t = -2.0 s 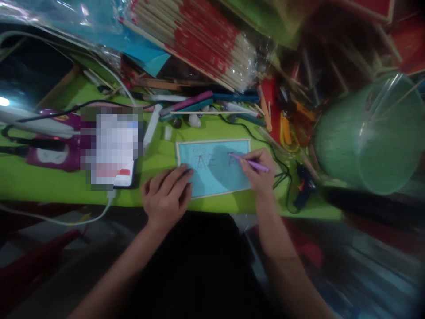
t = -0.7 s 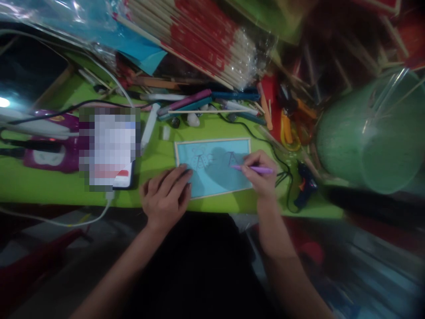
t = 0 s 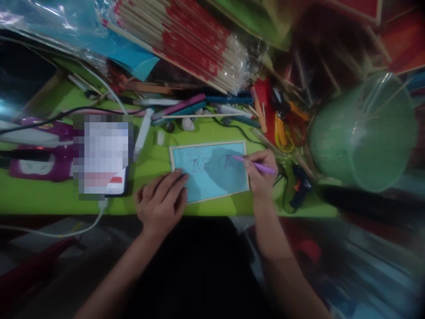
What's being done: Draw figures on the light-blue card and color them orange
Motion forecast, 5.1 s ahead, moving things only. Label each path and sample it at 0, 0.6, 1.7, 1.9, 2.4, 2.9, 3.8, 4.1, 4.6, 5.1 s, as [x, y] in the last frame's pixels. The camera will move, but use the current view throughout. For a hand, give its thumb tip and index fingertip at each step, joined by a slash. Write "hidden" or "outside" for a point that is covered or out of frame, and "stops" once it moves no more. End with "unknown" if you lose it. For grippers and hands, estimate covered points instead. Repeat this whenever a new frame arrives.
purple pen: [254, 164] [252, 164] [257, 173] [262, 170] [250, 163] [247, 164] [245, 162] [246, 162] [251, 164] [255, 162]
right hand: [246, 159]/[249, 161] [244, 160]/[247, 162] [246, 168]/[250, 171] [252, 166]/[256, 167] [242, 161]/[243, 159] [238, 162]/[242, 162] [238, 160]/[241, 162] [240, 160]/[243, 162] [243, 160]/[248, 162] [248, 158]/[251, 157]

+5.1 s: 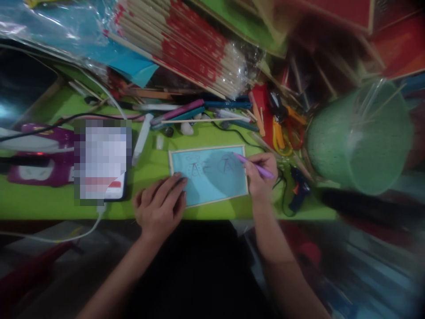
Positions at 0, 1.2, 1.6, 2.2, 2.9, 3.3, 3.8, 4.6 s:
purple pen: [254, 166] [251, 154] [247, 158] [246, 160] [246, 160] [247, 160] [245, 161] [242, 160]
left hand: [182, 191]/[187, 177] [170, 156]/[177, 150] [171, 156]/[178, 153] stops
right hand: [247, 162]/[250, 161] [242, 152]/[243, 150] [239, 155]/[243, 156] [235, 157]/[241, 159] [236, 157]/[241, 159] [236, 157]/[241, 159] [235, 157]/[239, 160] [232, 158]/[237, 160]

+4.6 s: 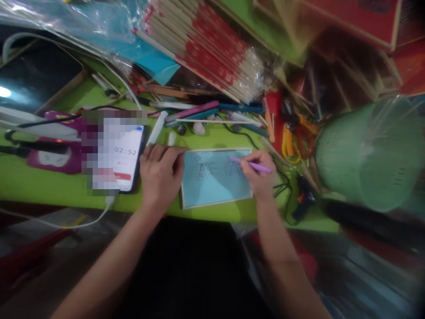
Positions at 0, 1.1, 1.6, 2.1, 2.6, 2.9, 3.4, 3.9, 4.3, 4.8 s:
purple pen: [251, 164] [261, 165] [258, 164] [260, 166] [257, 165] [256, 165] [253, 163] [246, 165] [259, 163] [256, 164]
right hand: [241, 161]/[246, 164] [251, 160]/[255, 163] [249, 159]/[253, 163] [251, 160]/[255, 164] [248, 161]/[252, 164] [246, 161]/[250, 164] [244, 160]/[248, 163] [237, 164]/[239, 163] [250, 158]/[253, 162] [247, 160]/[250, 164]

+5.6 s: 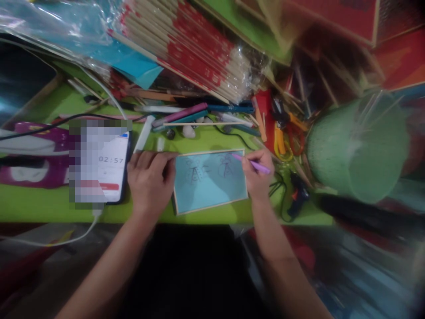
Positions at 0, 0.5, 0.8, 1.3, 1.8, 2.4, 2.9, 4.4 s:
purple pen: [252, 163] [263, 162] [263, 160] [263, 162] [246, 171] [243, 172] stops
right hand: [243, 158]/[247, 162] [255, 156]/[259, 159] [257, 154]/[259, 156] [254, 156]/[252, 153] [235, 168]/[240, 169] [232, 168]/[237, 170] [229, 167]/[235, 169] [228, 171]/[235, 172]

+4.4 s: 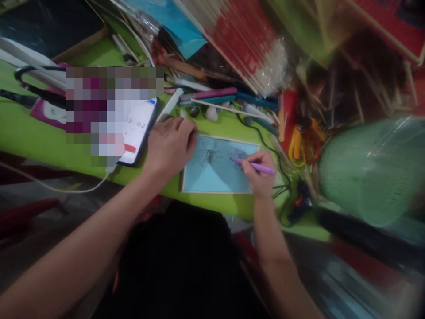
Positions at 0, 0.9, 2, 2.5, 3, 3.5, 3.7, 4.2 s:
purple pen: [253, 166] [255, 167] [251, 167] [262, 167] [275, 163] [272, 168] stops
right hand: [241, 161]/[247, 164] [242, 162]/[246, 165] [239, 164]/[245, 167] [253, 162]/[258, 164] [265, 158]/[267, 155] [262, 160]/[267, 164] stops

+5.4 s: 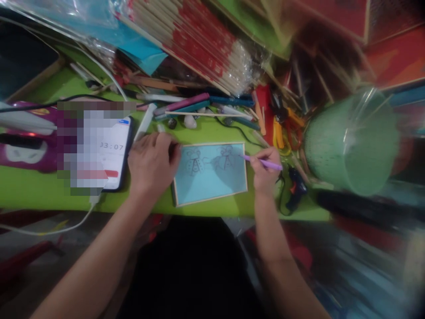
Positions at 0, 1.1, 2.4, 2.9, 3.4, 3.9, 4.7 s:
purple pen: [263, 162] [262, 165] [261, 167] [260, 167] [264, 168] [263, 160] [248, 163]
right hand: [252, 157]/[256, 161] [251, 160]/[255, 164] [249, 162]/[253, 166] [249, 162]/[253, 166] [252, 163]/[256, 165] [252, 157]/[253, 153] [239, 161]/[244, 163]

